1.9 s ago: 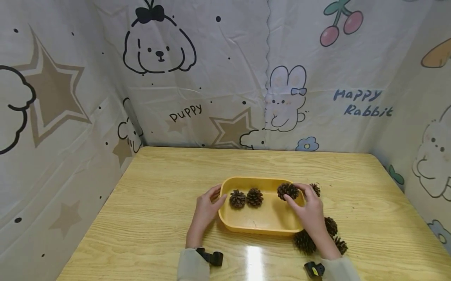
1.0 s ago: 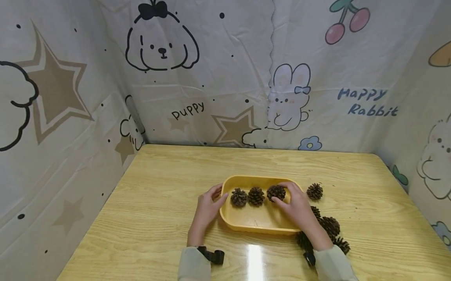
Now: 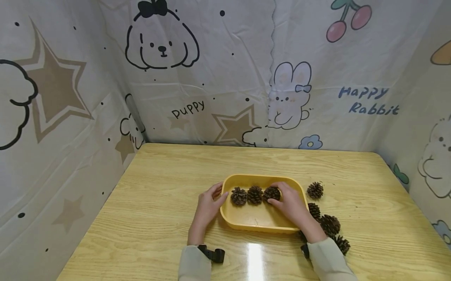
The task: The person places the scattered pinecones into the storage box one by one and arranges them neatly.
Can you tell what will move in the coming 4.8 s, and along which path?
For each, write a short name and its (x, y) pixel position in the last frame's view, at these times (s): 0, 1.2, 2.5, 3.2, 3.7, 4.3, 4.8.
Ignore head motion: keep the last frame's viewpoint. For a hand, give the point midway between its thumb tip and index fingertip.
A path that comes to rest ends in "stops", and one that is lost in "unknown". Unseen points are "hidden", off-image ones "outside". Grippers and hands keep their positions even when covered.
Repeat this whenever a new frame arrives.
right hand: (268, 190) (271, 187) (301, 178) (315, 181) (315, 184) (314, 186) (315, 182)

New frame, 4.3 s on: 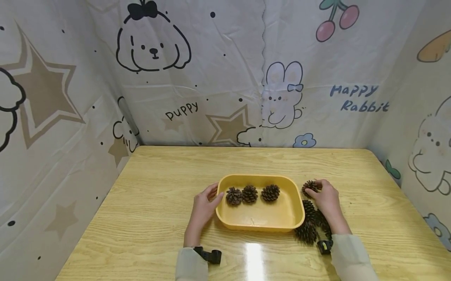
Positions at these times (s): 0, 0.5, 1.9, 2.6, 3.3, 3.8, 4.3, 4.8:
small brown pinecone: (310, 188) (311, 184) (293, 187) (288, 189) (280, 189) stops
right hand: (308, 184) (310, 180) (292, 185) (285, 186) (279, 188) stops

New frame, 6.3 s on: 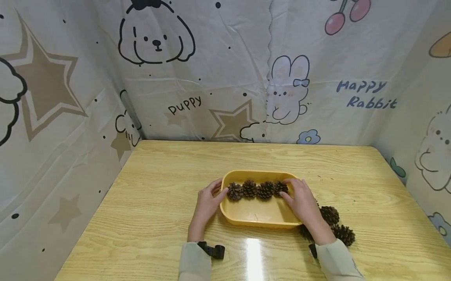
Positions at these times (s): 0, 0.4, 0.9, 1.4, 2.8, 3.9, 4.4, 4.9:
brown pinecone: (345, 235) (345, 235) (345, 235) (345, 235) (346, 235) (351, 227) (341, 222) (324, 216)
right hand: (280, 185) (286, 182) (306, 191) (330, 203) (334, 227) (340, 218) (332, 213) (315, 208)

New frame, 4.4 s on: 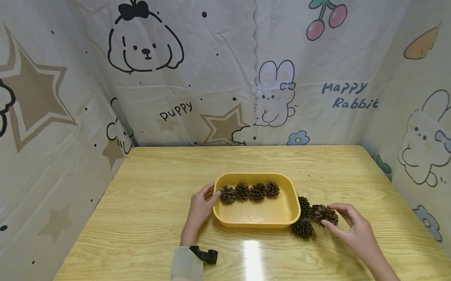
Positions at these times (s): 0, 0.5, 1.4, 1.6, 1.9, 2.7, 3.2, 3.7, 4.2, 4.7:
brown pinecone: (328, 218) (311, 212) (277, 205) (270, 204) (259, 203) (238, 205) (232, 208) (231, 210) stops
right hand: (321, 210) (305, 207) (274, 201) (266, 200) (255, 200) (235, 203) (228, 206) stops

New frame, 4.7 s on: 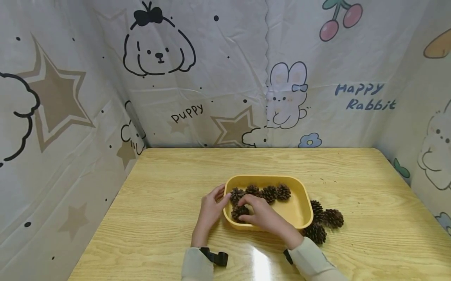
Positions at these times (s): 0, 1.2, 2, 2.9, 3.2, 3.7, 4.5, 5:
round brown pinecone: (334, 219) (334, 219) (334, 219) (334, 219) (334, 219) (335, 218) (342, 218) (346, 214)
right hand: (237, 210) (239, 205) (267, 200) (310, 204) (318, 208) (325, 216) (334, 215) (338, 210)

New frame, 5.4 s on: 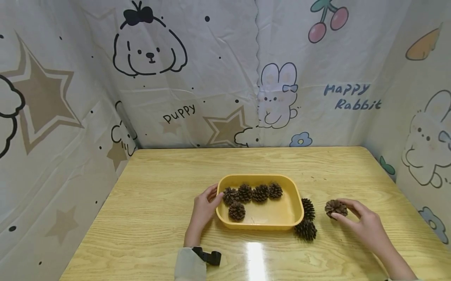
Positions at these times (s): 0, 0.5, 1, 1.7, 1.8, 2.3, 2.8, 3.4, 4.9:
round brown pinecone: (336, 208) (329, 206) (317, 203) (295, 201) (292, 201) (279, 202) (271, 203) (260, 206) (248, 209)
right hand: (330, 204) (325, 203) (314, 199) (293, 196) (291, 196) (278, 197) (269, 197) (257, 200) (244, 206)

